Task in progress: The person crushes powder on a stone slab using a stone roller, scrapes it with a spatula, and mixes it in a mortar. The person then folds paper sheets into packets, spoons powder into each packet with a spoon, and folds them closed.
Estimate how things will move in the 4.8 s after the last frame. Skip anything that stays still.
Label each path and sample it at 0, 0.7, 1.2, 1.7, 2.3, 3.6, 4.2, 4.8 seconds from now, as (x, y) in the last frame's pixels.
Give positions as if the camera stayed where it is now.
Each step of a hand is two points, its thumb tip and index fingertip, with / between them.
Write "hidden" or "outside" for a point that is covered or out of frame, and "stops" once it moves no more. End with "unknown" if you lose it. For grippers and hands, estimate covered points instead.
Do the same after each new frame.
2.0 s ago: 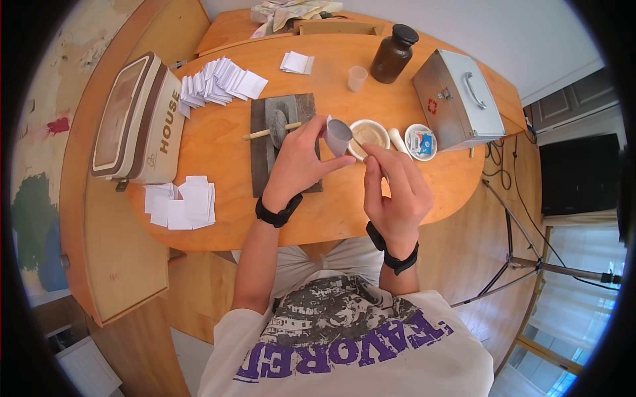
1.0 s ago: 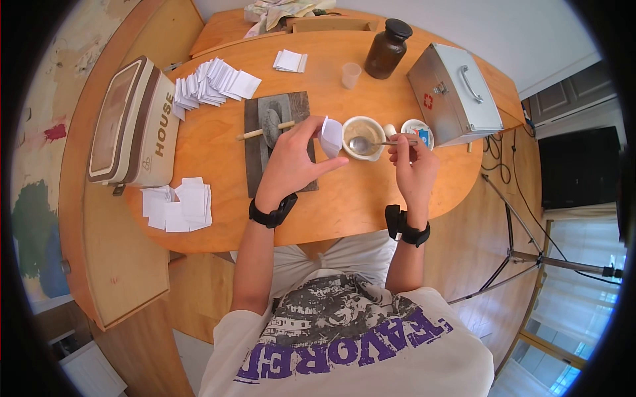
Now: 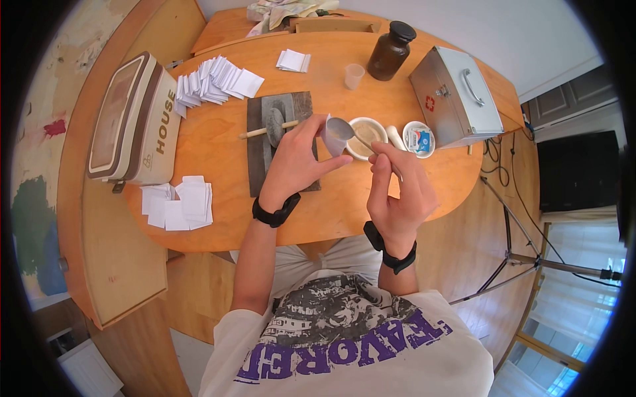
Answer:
metal spoon: (362, 143) (367, 138) (381, 139) (388, 139) (375, 142) (384, 140) (375, 141) (392, 135)
right hand: (378, 157)/(377, 146) (386, 156)/(387, 146) (392, 141)/(391, 136) (408, 138)/(401, 136) (402, 153)/(398, 144) (408, 138)/(398, 138) (400, 150)/(395, 142) (415, 141)/(412, 134)

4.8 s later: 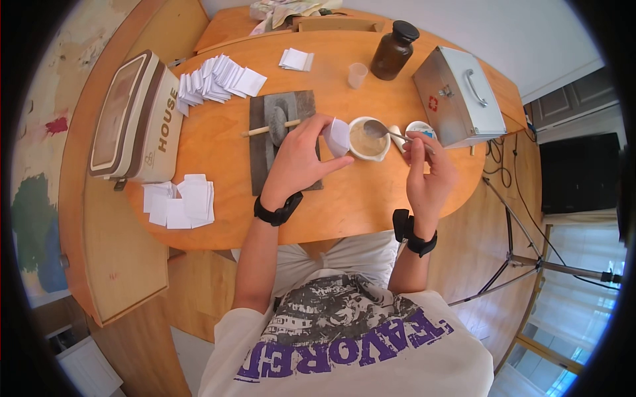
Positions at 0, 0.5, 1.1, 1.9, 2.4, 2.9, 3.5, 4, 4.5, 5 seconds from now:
metal spoon: (395, 135) (381, 138) (386, 139) (399, 135) (373, 141) (386, 142) (399, 132) (384, 133) (381, 141) (398, 133)
right hand: (418, 141)/(415, 134) (394, 143)/(392, 136) (404, 141)/(401, 137) (434, 141)/(420, 136) (401, 153)/(397, 143) (402, 141)/(398, 139) (432, 139)/(421, 134) (412, 148)/(405, 139) (396, 140)/(392, 138) (428, 137)/(416, 134)

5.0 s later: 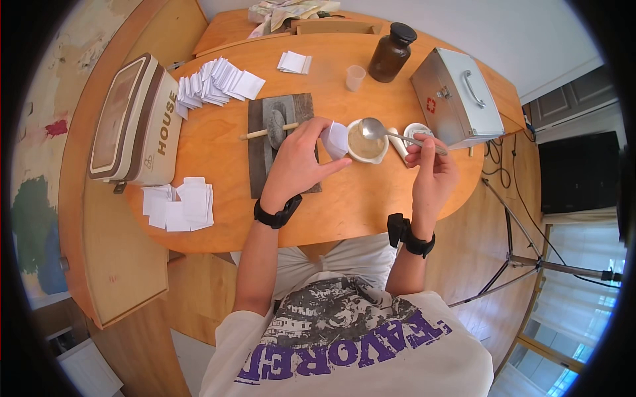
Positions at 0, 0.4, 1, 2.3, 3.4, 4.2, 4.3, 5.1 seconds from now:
metal spoon: (396, 135) (375, 140) (384, 141) (391, 134) (393, 135) (392, 135) (385, 140) (395, 135)
right hand: (426, 139)/(414, 136) (406, 149)/(398, 141) (407, 140)/(400, 137) (420, 145)/(413, 138) (429, 142)/(415, 136) (418, 141)/(410, 135) (405, 141)/(400, 138) (431, 140)/(416, 136)

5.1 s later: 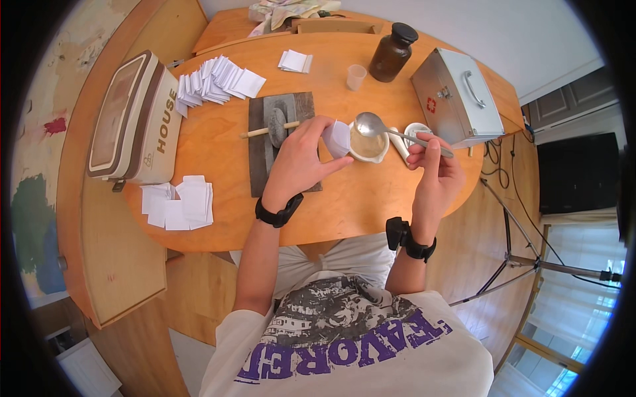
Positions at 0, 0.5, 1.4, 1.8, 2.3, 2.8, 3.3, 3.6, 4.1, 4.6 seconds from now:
metal spoon: (396, 134) (375, 141) (385, 143) (397, 134) (387, 137) (384, 148) (385, 153) (376, 159) stops
white paper packet: (337, 139) (336, 141) (336, 139) (337, 139) (336, 139) (336, 140) (331, 154) (347, 179) (339, 186) (339, 191)
left hand: (349, 160)/(332, 128) (348, 160)/(333, 126) (349, 157)/(331, 126) (347, 158)/(330, 125) (348, 160)/(331, 127) (347, 159)/(332, 127) (349, 182)/(336, 145) (359, 208)/(353, 147) (343, 205)/(352, 175) (316, 174)/(323, 164)
right hand: (432, 139)/(417, 136) (405, 154)/(401, 144) (406, 142)/(398, 140) (430, 141)/(416, 136) (418, 149)/(411, 140) (404, 145)/(396, 144) (416, 153)/(428, 143) (396, 168)/(398, 146) (349, 175)/(349, 159) (349, 167)/(343, 161)

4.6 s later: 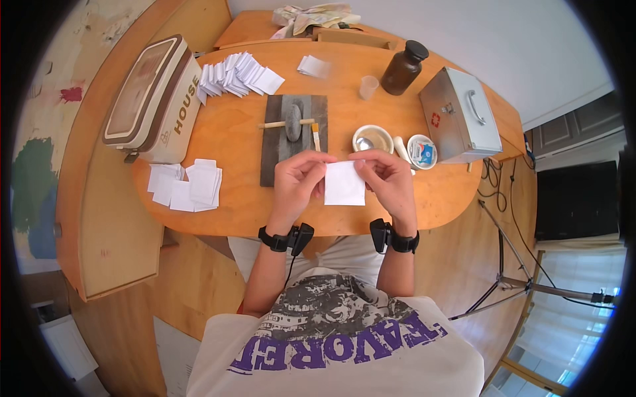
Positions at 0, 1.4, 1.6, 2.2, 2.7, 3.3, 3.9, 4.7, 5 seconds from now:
white paper packet: (345, 184) (346, 189) (346, 188) (252, 75) (261, 71) (256, 70) stops
white paper packet: (204, 184) (204, 184) (204, 184) (204, 184) (204, 184) (204, 184) (204, 184) (229, 166) (304, 176)
left hand: (326, 167)/(333, 158) (336, 176)/(336, 170) (333, 181)/(334, 179) (238, 77)/(238, 75) (261, 78)/(264, 68) (253, 87)/(265, 75) (219, 124)/(207, 121) (243, 189)/(220, 146) (309, 201)/(305, 148)
right hand: (356, 164)/(351, 158) (347, 173)/(348, 169) (350, 172)/(349, 171) (382, 161)/(377, 159) (390, 165)/(384, 162) (385, 167)/(379, 165) (388, 166)/(376, 167) (357, 174)/(354, 169) (326, 191)/(328, 171)

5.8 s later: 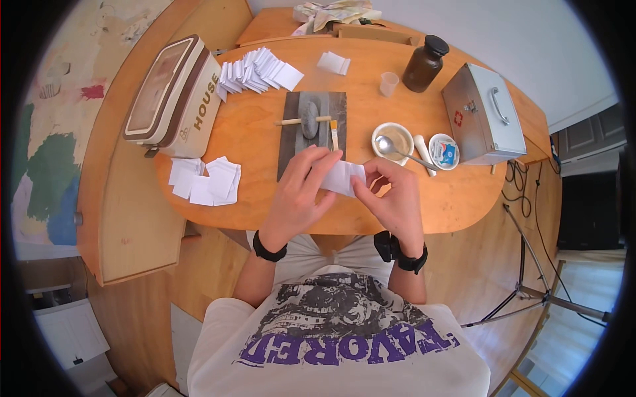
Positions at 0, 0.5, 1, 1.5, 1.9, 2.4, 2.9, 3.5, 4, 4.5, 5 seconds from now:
metal spoon: (403, 155) (403, 155) (403, 155) (403, 155) (403, 155) (410, 143) (417, 143) (399, 129) (390, 129) (409, 144) (425, 133)
white paper packet: (342, 178) (342, 168) (338, 175) (338, 183) (361, 136) (372, 131) stops
left hand: (330, 190)/(340, 154) (331, 183)/(332, 147) (338, 182)/(336, 145) (332, 211)/(350, 171) (364, 160)/(366, 126) (374, 153)/(375, 123) (374, 157)/(373, 125) (376, 155)/(366, 119) (377, 153)/(366, 116) (376, 153)/(367, 118) (376, 155)/(368, 122)
right hand: (354, 180)/(360, 176) (359, 175)/(369, 166) (353, 187)/(349, 181) (366, 193)/(364, 184) (439, 162)/(450, 154) (423, 148)/(421, 144) (443, 147)/(436, 146) (425, 147)/(423, 139) (419, 154)/(416, 146) (423, 151)/(421, 145) (452, 143)/(443, 140)

